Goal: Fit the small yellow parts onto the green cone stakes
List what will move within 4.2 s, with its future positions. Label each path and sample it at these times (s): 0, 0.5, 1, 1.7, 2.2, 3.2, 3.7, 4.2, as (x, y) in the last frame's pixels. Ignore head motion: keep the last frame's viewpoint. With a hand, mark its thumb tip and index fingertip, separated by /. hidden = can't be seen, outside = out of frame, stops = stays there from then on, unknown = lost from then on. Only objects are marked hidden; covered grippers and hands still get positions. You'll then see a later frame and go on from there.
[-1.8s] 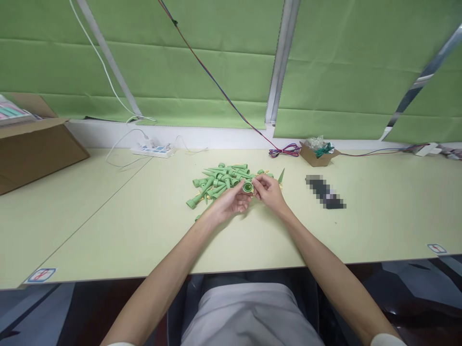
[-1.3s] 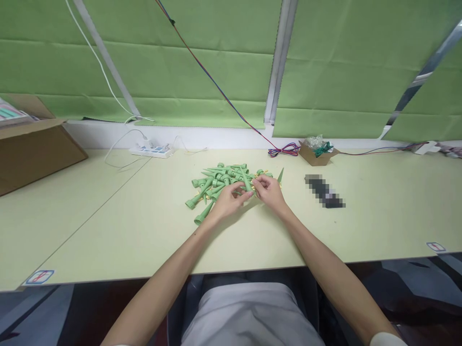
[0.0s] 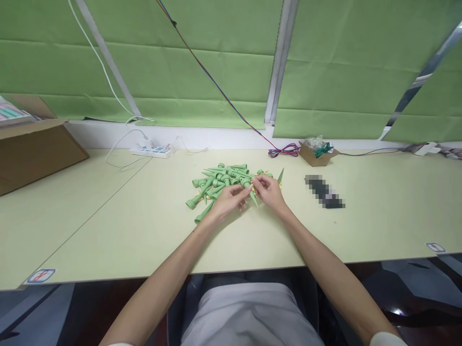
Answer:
green cone stake: (253, 197) (247, 185) (247, 187) (248, 183) (251, 180) (248, 184) (249, 182) (250, 191)
left hand: (255, 187)/(249, 198) (253, 193)/(249, 189) (248, 179)/(250, 195) (252, 192)/(248, 190) (248, 182)/(246, 195) (254, 192)/(247, 184) (241, 175)/(247, 198) (251, 183)/(250, 193)

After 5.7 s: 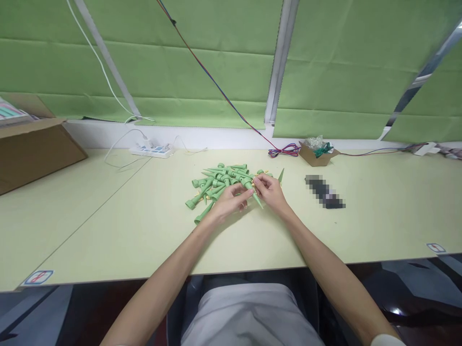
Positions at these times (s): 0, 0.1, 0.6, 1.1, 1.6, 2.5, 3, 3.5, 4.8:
green cone stake: (255, 196) (254, 195) (247, 186) (246, 186) (247, 192) (246, 184) (247, 190) (251, 200) (245, 183)
left hand: (257, 189)/(248, 196) (258, 193)/(248, 195) (249, 192)/(249, 186) (245, 181)/(250, 193) (251, 185)/(247, 190) (250, 191)/(250, 183) (249, 181)/(250, 199) (255, 191)/(247, 198) (253, 186)/(247, 192)

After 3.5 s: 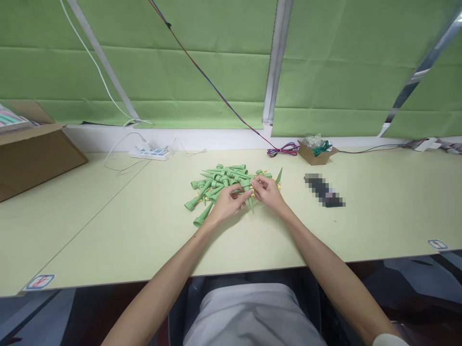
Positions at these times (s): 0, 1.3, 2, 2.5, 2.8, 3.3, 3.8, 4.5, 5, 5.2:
green cone stake: (250, 200) (243, 183) (250, 184) (251, 184) (247, 183) (246, 194) (246, 186) (245, 187) stops
left hand: (253, 191)/(246, 199) (251, 186)/(246, 192) (251, 190)/(253, 185) (251, 191)/(250, 193) (252, 189)/(251, 193) (249, 187)/(245, 191) (251, 189)/(244, 198) stops
right hand: (250, 179)/(256, 189) (247, 184)/(253, 191) (249, 182)/(256, 189) (248, 182)/(255, 190) (247, 182)/(255, 191) (247, 184)/(251, 191) (246, 183)/(254, 190) (246, 184)/(251, 192) (241, 189)/(250, 193) (238, 194)/(246, 195)

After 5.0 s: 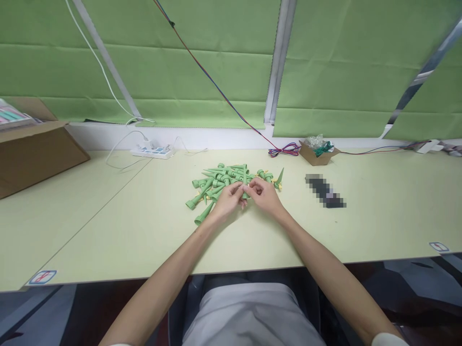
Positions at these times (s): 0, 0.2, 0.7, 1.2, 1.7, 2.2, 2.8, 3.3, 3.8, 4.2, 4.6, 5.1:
green cone stake: (245, 185) (244, 183) (244, 187) (244, 183) (244, 182) (243, 185) (243, 186) (243, 183) (242, 194) (243, 203) (245, 214) (243, 210)
small yellow part: hidden (244, 188) (245, 190) (244, 189) (245, 191) (244, 190) (245, 191) (245, 192) (247, 201) (249, 209) (251, 216) (247, 207)
left hand: (251, 185)/(248, 193) (249, 185)/(245, 194) (249, 185)/(247, 192) (247, 182)/(248, 191) (246, 180)/(248, 190) (247, 182)/(250, 189) (248, 183)/(250, 190) (245, 179)/(245, 191) (243, 184)/(244, 192) (245, 201)/(245, 197) (246, 209)/(245, 207) (240, 201)/(241, 203)
right hand: (243, 188)/(251, 192) (239, 193)/(248, 195) (240, 194)/(248, 199) (239, 194)/(249, 199) (238, 194)/(248, 198) (239, 193)/(248, 199) (239, 195)/(247, 200) (240, 193)/(248, 199) (246, 186)/(256, 196) (252, 180)/(262, 192) stops

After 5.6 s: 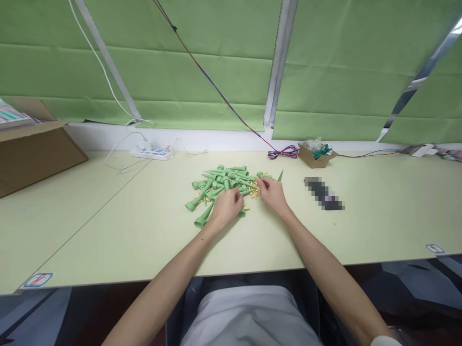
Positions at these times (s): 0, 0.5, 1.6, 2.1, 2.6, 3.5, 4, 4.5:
left hand: (241, 197)/(240, 204) (243, 195)/(242, 203) (246, 184)/(243, 192) (249, 193)/(246, 199) (283, 233)/(276, 241) (253, 188)/(248, 197) (252, 192)/(249, 200) (263, 209)/(263, 210)
right hand: (258, 179)/(259, 189) (259, 183)/(255, 184) (259, 178)/(256, 181) (253, 181)/(251, 183) (254, 182)/(253, 185) (257, 179)/(257, 182) (254, 182)/(255, 185) (259, 176)/(260, 180)

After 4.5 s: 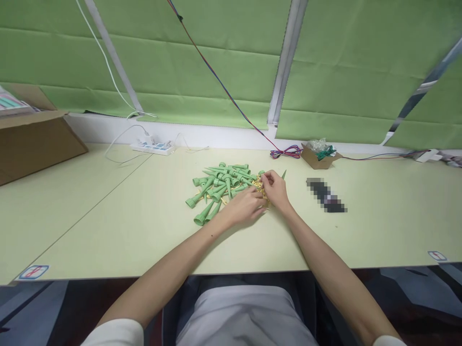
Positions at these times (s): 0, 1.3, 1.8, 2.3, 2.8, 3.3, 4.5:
green cone stake: (242, 209) (242, 209) (242, 209) (242, 211) (244, 211) hidden (241, 183)
small yellow part: (248, 208) (248, 208) (248, 208) (248, 207) (250, 214) hidden (247, 185)
left hand: (265, 208)/(264, 209) (254, 180)/(247, 182) (252, 178)/(248, 187) (248, 199)/(243, 205) (246, 206)/(249, 207) (240, 179)/(244, 180) (251, 175)/(241, 184)
right hand: (262, 175)/(262, 179) (249, 186)/(247, 183) (248, 185)/(248, 184) (256, 178)/(257, 180) (255, 180)/(255, 182) (255, 179)/(255, 181) (251, 182)/(251, 184)

